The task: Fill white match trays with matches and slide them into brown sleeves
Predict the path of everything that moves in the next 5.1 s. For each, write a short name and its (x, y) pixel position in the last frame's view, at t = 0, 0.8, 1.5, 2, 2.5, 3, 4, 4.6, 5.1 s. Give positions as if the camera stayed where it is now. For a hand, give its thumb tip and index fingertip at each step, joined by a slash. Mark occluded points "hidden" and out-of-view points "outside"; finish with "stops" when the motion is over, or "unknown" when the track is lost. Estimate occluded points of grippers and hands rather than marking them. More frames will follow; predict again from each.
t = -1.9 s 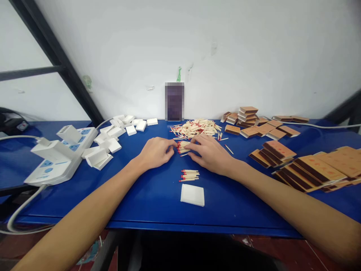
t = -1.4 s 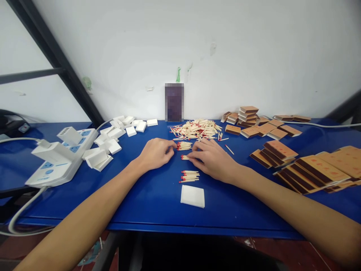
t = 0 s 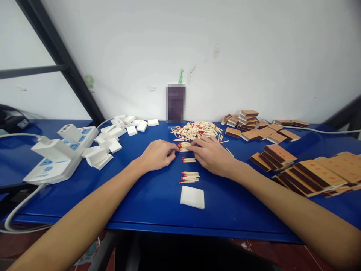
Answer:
right hand: (195, 152)/(187, 151) (196, 154)/(184, 153) (194, 155)/(182, 154) (193, 158)/(185, 159) (195, 162)/(187, 162) (196, 161)/(191, 163) (195, 157)/(188, 156) (188, 148)/(186, 149) (189, 150)/(188, 153)

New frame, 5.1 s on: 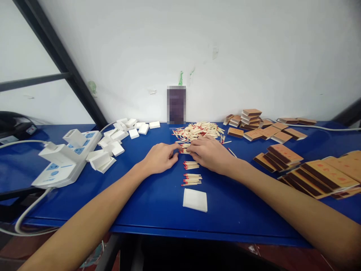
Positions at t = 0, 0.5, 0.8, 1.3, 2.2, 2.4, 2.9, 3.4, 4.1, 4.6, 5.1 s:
left hand: (176, 155)/(181, 152) (177, 155)/(181, 153) (176, 155)/(181, 154) (176, 156)/(182, 157) (177, 157)/(181, 156) (177, 158)/(183, 157) (176, 157)/(188, 155) stops

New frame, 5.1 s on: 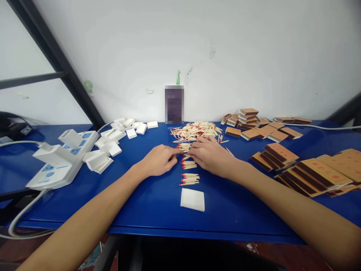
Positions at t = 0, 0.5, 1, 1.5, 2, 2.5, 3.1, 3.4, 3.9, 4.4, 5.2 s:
left hand: (174, 158)/(185, 154) (179, 158)/(180, 158) (179, 157)/(180, 159) (175, 151)/(178, 151) (174, 153)/(178, 153) (174, 153)/(178, 154) (174, 154)/(179, 154) (174, 154)/(180, 154) (174, 154)/(180, 152) (174, 155)/(181, 155) (173, 152)/(179, 149)
right hand: (191, 154)/(192, 157) (192, 155)/(191, 157) (191, 157)/(189, 160) (190, 153)/(185, 153) (192, 152)/(183, 152) (191, 154)/(185, 153) (192, 154)/(185, 155) (193, 153)/(185, 153) (192, 153)/(184, 152) (192, 154)/(188, 156) (190, 152)/(183, 148)

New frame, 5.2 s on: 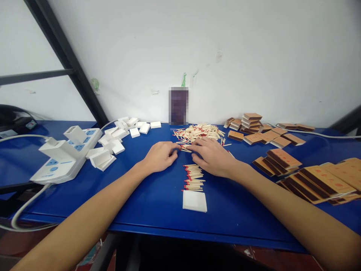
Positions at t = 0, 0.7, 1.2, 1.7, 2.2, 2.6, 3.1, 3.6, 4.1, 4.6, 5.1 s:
left hand: (175, 153)/(181, 150) (176, 153)/(181, 151) (178, 155)/(180, 152) (179, 156)/(181, 154) (181, 157)/(181, 156) (180, 157)/(181, 156) (179, 158)/(183, 157) (174, 153)/(181, 152) (177, 153)/(183, 151) (183, 157)/(184, 157) (186, 165)/(185, 165)
right hand: (193, 153)/(186, 149) (194, 157)/(185, 154) (194, 156)/(189, 156) (188, 157)/(187, 158) (196, 155)/(188, 153) (192, 155)/(188, 157) (194, 155)/(187, 154) (193, 156)/(189, 157) (196, 157)/(191, 159) (193, 157)/(186, 158) (198, 191)/(186, 160)

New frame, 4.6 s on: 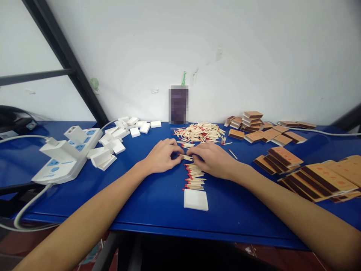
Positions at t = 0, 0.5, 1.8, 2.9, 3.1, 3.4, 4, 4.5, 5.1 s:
white match tray: (196, 199) (196, 199) (196, 201) (195, 184) stops
bunch of red-tipped matches: (195, 177) (195, 176) (195, 159) (195, 181) stops
left hand: (183, 156)/(184, 155) (187, 164)/(186, 163) (193, 216)/(190, 186) (200, 199)/(188, 181) (200, 197)/(188, 179) (199, 196)/(187, 179) (202, 193)/(185, 177) (191, 189)/(181, 188) (189, 189)/(186, 190)
right hand: (194, 156)/(186, 157) (199, 189)/(187, 159) (197, 160)/(192, 159) (197, 186)/(194, 193) (195, 186)/(192, 193) (198, 186)/(191, 183) (197, 184)/(199, 183) (203, 181)/(206, 185) (207, 183)/(205, 188)

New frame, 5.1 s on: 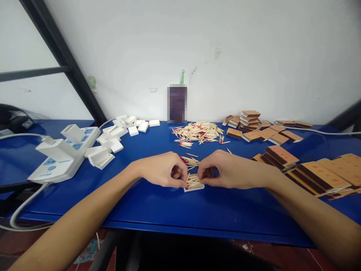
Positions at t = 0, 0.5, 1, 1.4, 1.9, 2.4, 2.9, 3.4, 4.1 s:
left hand: (186, 187)/(183, 188) (195, 188)/(185, 182) (197, 194)/(197, 182) (199, 188)/(199, 187) (194, 176)/(184, 170) (192, 188)/(187, 181) (196, 184)/(190, 185) (177, 154)/(179, 149) (185, 149)/(192, 152)
right hand: (204, 182)/(203, 186) (197, 184)/(197, 185) (206, 169)/(191, 156) (193, 166)/(188, 163) (194, 161)/(189, 163) (194, 160)/(188, 159) (195, 161)/(188, 162) (197, 177)/(191, 179) (202, 157)/(201, 158)

